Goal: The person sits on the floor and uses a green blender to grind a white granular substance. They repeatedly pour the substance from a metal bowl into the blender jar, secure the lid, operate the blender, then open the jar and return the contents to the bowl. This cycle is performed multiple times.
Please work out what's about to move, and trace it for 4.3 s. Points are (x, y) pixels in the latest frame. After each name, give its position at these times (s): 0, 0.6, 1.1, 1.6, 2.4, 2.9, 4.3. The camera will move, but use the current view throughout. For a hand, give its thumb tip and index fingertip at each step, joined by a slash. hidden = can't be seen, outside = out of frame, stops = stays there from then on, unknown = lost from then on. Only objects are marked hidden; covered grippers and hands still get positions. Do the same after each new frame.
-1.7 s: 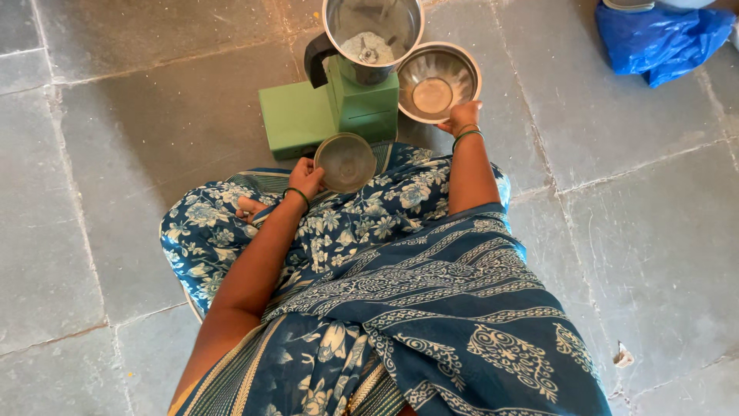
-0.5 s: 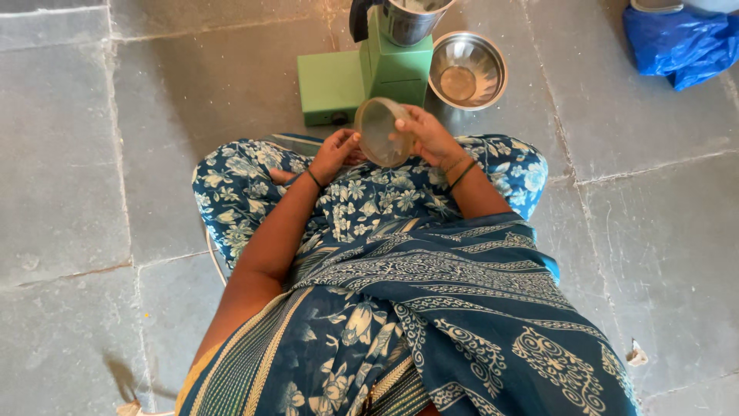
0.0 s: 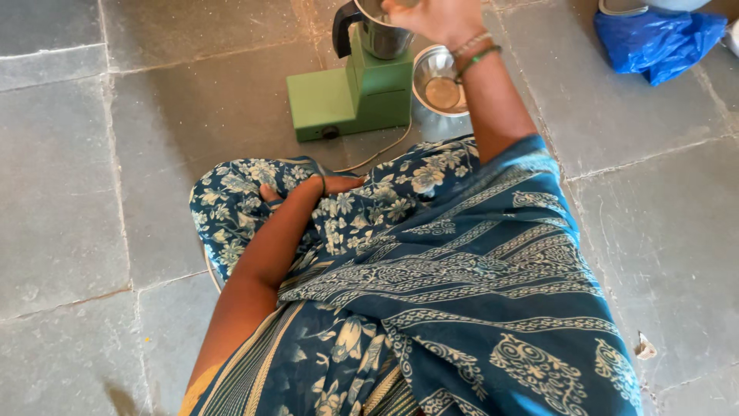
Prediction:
translucent blender jar lid: (376, 90) outside outside stops
left hand: (365, 180)/(361, 185) (327, 132)/(311, 140) (331, 132)/(323, 155) (333, 133)/(315, 146) (333, 132)/(320, 152) stops

